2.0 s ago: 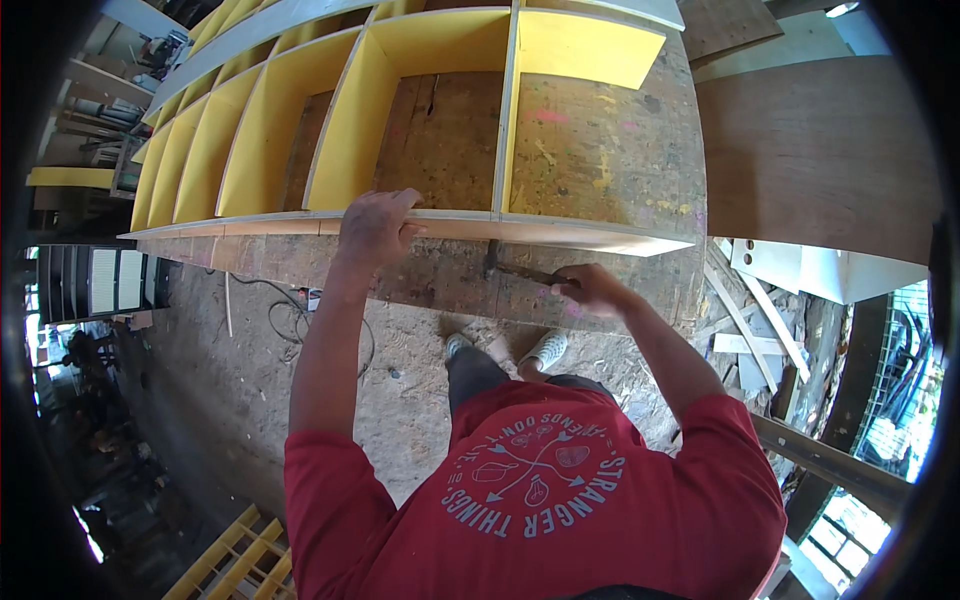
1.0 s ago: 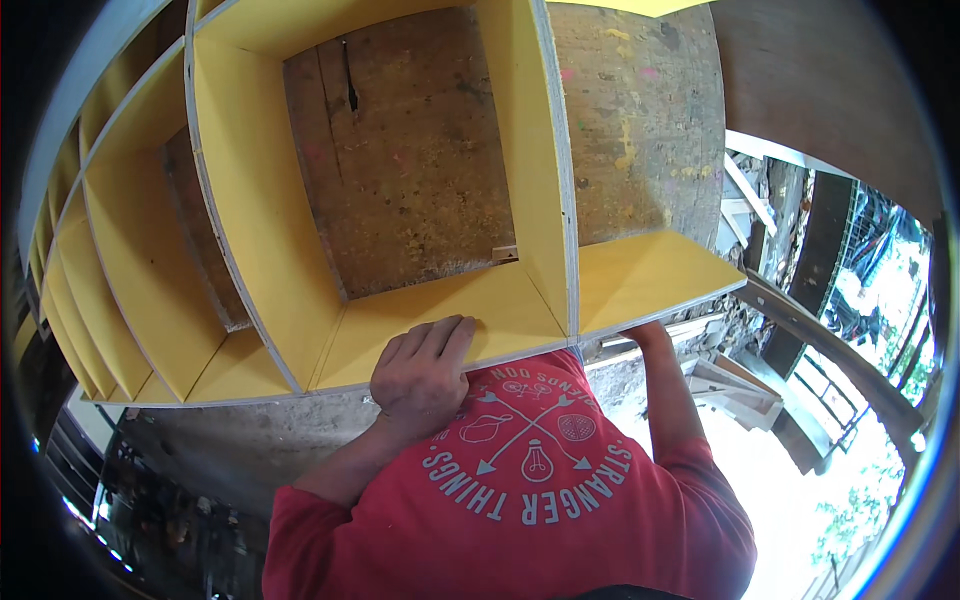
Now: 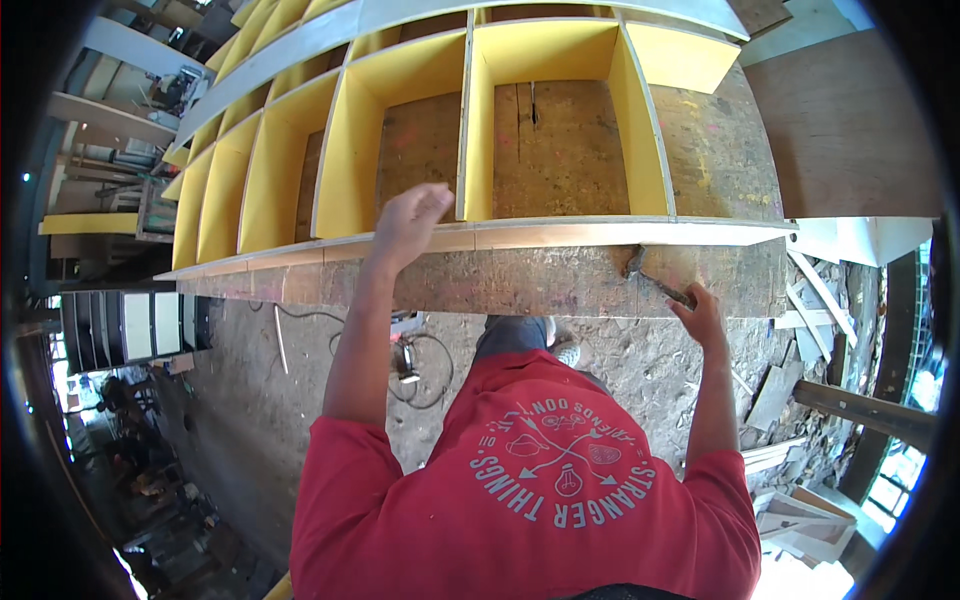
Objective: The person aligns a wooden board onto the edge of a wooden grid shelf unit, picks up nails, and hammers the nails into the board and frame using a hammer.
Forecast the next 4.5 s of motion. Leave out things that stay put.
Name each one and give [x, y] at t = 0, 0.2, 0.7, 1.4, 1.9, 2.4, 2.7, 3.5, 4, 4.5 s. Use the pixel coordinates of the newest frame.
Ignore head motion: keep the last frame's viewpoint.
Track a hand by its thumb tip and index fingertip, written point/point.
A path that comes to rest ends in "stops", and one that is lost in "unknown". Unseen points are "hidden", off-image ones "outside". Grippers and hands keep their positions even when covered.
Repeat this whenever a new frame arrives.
claw hammer: [657, 283] [623, 293] [586, 299] stops
long plywood board with one yellow face: [442, 238] [413, 243] [378, 243] [374, 240] [384, 241] [369, 233] [362, 226] [426, 247] [526, 237] [460, 225]
left hand: [440, 188]/[436, 182] [470, 205]/[457, 216] [476, 220]/[467, 225] [470, 216]/[460, 226] [476, 196]/[473, 173] [481, 210]/[475, 193] [477, 202]/[473, 179] [457, 226]/[449, 217] [615, 245]/[614, 245] [570, 208]/[567, 207]
right hand: [669, 305]/[686, 297] [634, 318]/[654, 318] [745, 272]/[756, 274] [787, 233]/[786, 241] [794, 239]/[797, 246] [795, 246]/[795, 251] [796, 246]/[797, 251] [651, 209]/[678, 224] [647, 225]/[662, 238] [656, 226]/[672, 239]

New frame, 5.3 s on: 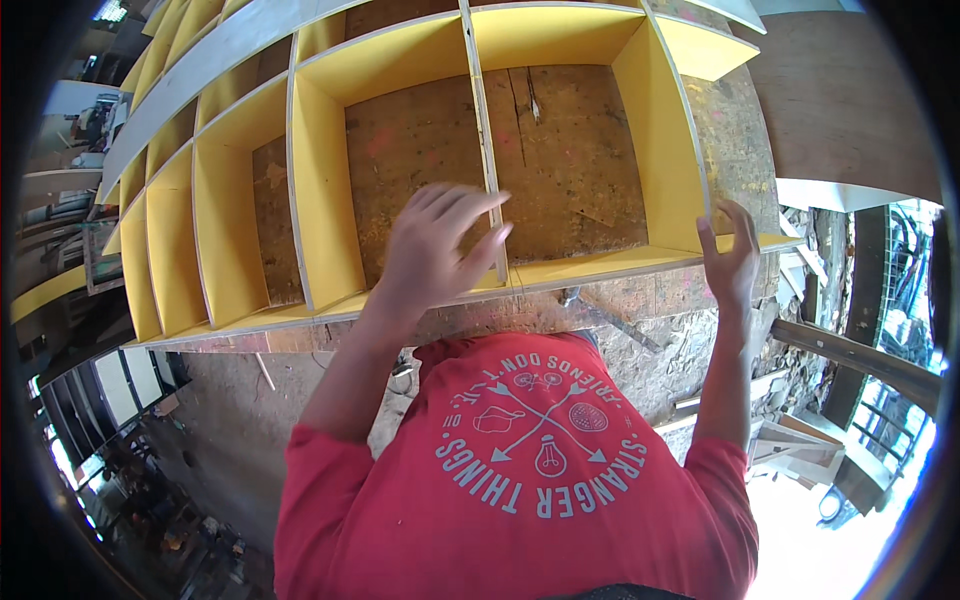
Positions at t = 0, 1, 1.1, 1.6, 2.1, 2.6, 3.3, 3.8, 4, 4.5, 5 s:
claw hammer: [607, 316] [607, 316] [607, 316] [607, 316] [607, 316] [598, 305] [595, 299] [611, 305] [607, 301] [596, 290] [555, 329]
long plywood board with one yellow face: [420, 300] [370, 284] [371, 284] [376, 287] [368, 308] [353, 315] [359, 309] [350, 315] [350, 315] [357, 311] [351, 326]
left hand: [508, 237]/[503, 205] [471, 318]/[478, 271] [468, 317]/[478, 272] [471, 308]/[478, 263] [468, 304]/[468, 274] [461, 298]/[451, 275] [460, 304]/[459, 270] [443, 312]/[447, 287] [444, 317]/[448, 293] [468, 298]/[454, 280] [488, 286]/[472, 270]
right hand: [695, 224]/[712, 213] [692, 231]/[699, 229] [691, 232]/[698, 231] [686, 229]/[700, 221] [620, 321]/[635, 315] [598, 317]/[615, 305] [600, 312]/[616, 298] [600, 312]/[612, 296] [600, 305]/[612, 286] [599, 301]/[621, 290] [541, 353]/[560, 342]

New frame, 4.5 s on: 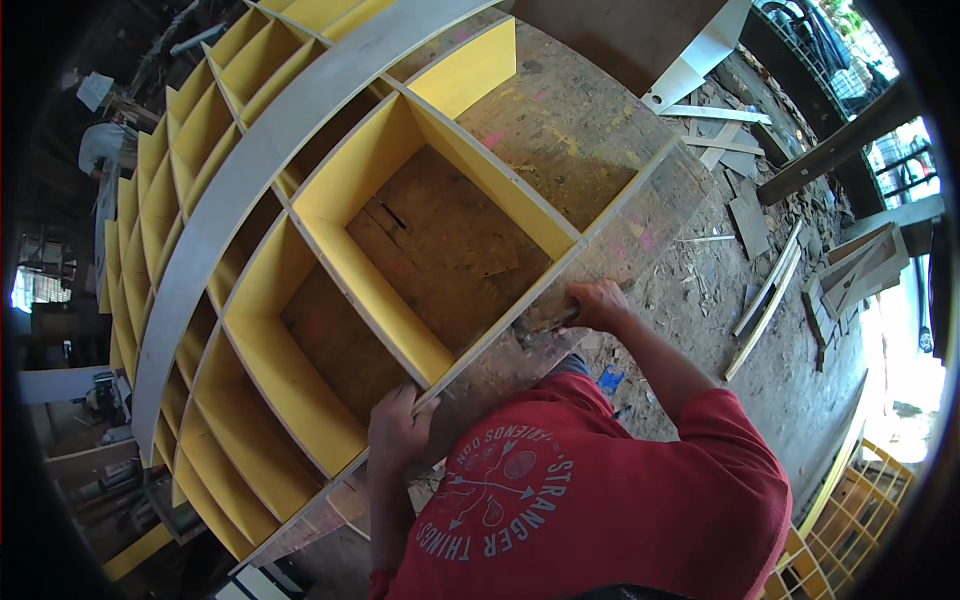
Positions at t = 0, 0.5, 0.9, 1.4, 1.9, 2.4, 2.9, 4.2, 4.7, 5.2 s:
claw hammer: [547, 322] [534, 388] [532, 397] [533, 399] [529, 394] [507, 400] [519, 392] [524, 411] stops
long plywood board with one yellow face: [363, 457] [366, 454] [361, 447] [357, 456] [353, 461] [383, 434] [367, 449] [355, 471] stops
left hand: [436, 403]/[420, 396] [445, 385]/[428, 380] [435, 375]/[421, 365] [431, 374]/[411, 366] [452, 377]/[436, 367] [444, 389]/[434, 384] [419, 415]/[410, 402] [361, 495]/[332, 449] [351, 489]/[348, 467] [349, 482]/[349, 466]
right hand: [563, 326]/[575, 303] [548, 400]/[558, 380] [532, 414]/[546, 393] [538, 412]/[550, 390] [525, 412]/[540, 398] [498, 414]/[509, 409] [511, 413]/[524, 406] [530, 429]/[543, 421] stops

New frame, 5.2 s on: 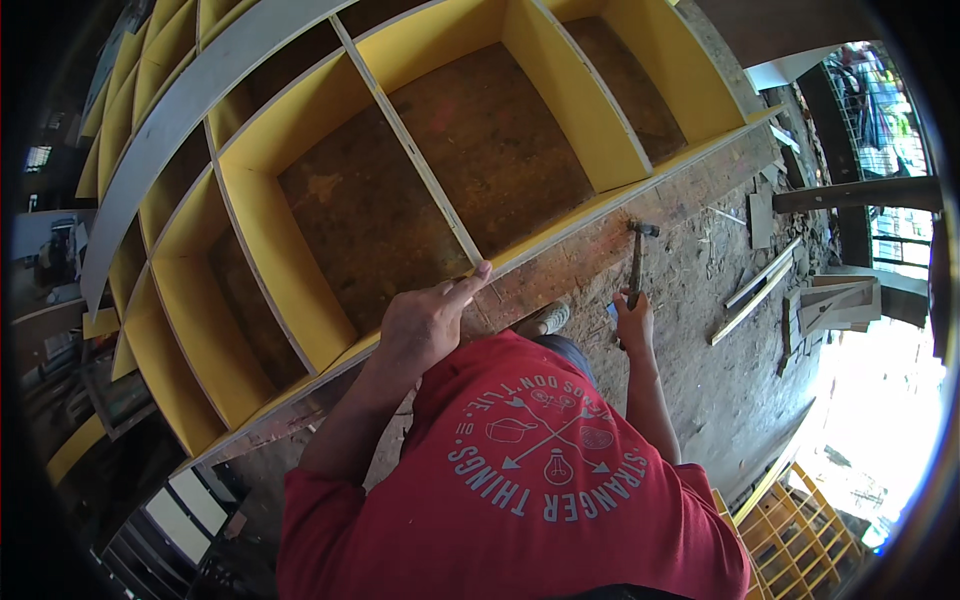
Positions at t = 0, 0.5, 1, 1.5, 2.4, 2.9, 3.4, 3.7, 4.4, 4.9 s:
claw hammer: [636, 267] [606, 263] stops
long plywood board with one yellow face: [483, 274] [480, 276] [483, 275] [456, 292] [337, 364] [337, 370] [347, 365] [358, 356] [477, 281] [481, 278]
small flat wooden shim: hidden hidden hidden hidden [402, 281] [429, 287] hidden hidden hidden hidden
left hand: [463, 300]/[486, 270] [466, 299]/[486, 269] [472, 298]/[472, 264] [481, 288]/[443, 253] [284, 375]/[303, 388] [286, 383]/[307, 394] [289, 380]/[307, 390] [282, 380]/[300, 389] [475, 309]/[451, 279] [456, 313]/[439, 307]
right hand: [616, 296]/[626, 294] [573, 282]/[587, 282] [678, 129]/[679, 126] [634, 139]/[628, 130] [368, 266]/[366, 254] [409, 279]/[418, 274] [336, 247]/[344, 232] [544, 142]/[555, 137] [638, 181]/[655, 158] [681, 149]/[708, 137]

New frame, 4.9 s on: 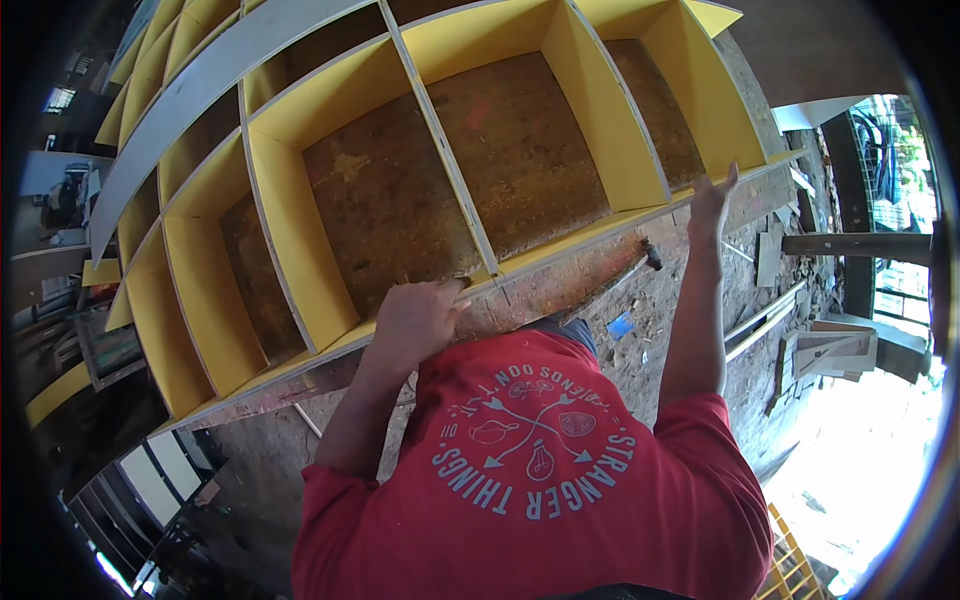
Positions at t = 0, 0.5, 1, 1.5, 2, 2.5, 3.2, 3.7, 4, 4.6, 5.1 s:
claw hammer: [618, 279] [618, 279] [622, 277] [617, 287] [575, 371] [560, 349] [569, 366] [585, 393] [566, 362] [582, 400] [565, 363]
left hand: [467, 308]/[451, 300] [484, 300]/[467, 288] [488, 295]/[473, 276] [483, 291]/[462, 268] [484, 283]/[463, 256] [486, 281]/[461, 251] [482, 282]/[466, 247] [485, 275]/[464, 246] [482, 275]/[462, 247] [483, 275]/[467, 235] [486, 276]/[462, 244]
right hand: [702, 176]/[728, 167] [712, 171]/[734, 169] [593, 292]/[612, 303] [630, 315]/[629, 308] [607, 350]/[589, 330] [593, 316]/[576, 296] [599, 325]/[583, 314] [614, 349]/[593, 338] [597, 327]/[581, 312] [612, 354]/[594, 340] [598, 330]/[580, 314]

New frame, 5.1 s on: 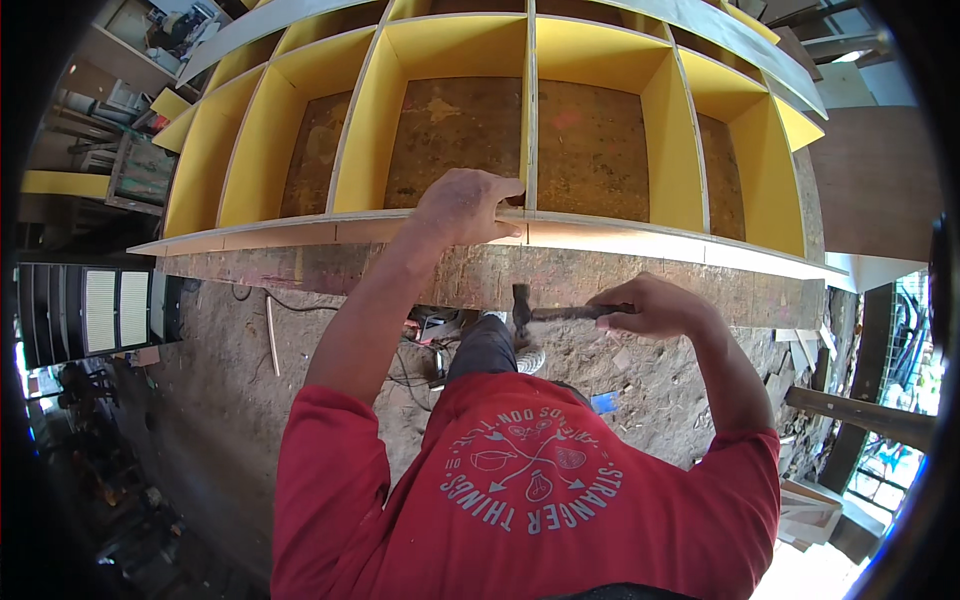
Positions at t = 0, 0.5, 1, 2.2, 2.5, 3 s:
claw hammer: [559, 313] [565, 315] [562, 321] [568, 276] [560, 306] [555, 305]
left hand: [516, 234]/[509, 196] [517, 233]/[543, 181] [513, 235]/[542, 176] [510, 231]/[540, 186] [508, 231]/[538, 185] [511, 226]/[547, 179]
right hand: [599, 327]/[587, 309] [608, 325]/[596, 307] [606, 331]/[595, 314] [607, 305]/[596, 292] [606, 313]/[594, 302] [602, 317]/[586, 302]

